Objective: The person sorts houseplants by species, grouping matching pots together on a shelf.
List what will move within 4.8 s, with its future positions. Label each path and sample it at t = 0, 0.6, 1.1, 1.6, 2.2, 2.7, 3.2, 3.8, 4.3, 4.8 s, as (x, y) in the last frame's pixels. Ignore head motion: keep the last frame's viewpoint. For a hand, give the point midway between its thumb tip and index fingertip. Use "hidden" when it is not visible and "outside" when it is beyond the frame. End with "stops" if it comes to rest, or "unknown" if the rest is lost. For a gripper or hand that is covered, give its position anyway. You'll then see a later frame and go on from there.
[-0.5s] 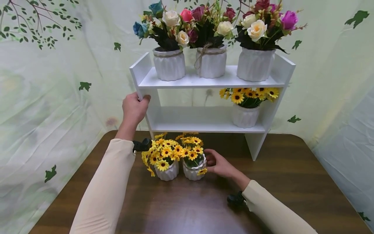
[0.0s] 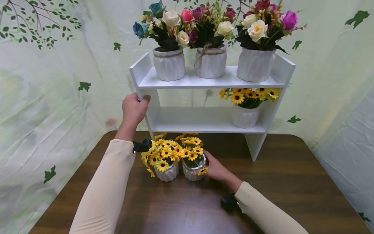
white pot of sunflowers with twine: (193, 160) (193, 160) (196, 160) (204, 160) (225, 164) (229, 155) (224, 133) (210, 112) (208, 107) (209, 106)
right hand: (191, 160) (188, 160) (191, 160) (200, 160) (221, 165) (225, 157) (220, 136) (204, 116) (203, 109) (205, 102)

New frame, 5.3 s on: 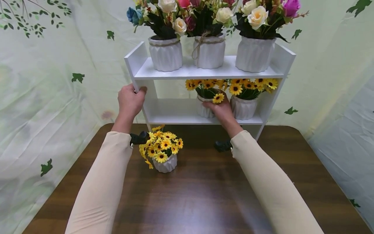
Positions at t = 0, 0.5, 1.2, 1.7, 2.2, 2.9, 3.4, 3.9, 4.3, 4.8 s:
white ribbed pot of yellow sunflowers: (163, 151) (163, 151) (163, 151) (162, 151) (179, 155) (180, 122) (173, 100) (171, 99) stops
right hand: (204, 96) (191, 141) (157, 155) (157, 155) (173, 159) (175, 126) (167, 104) (165, 100) (164, 102) (165, 98)

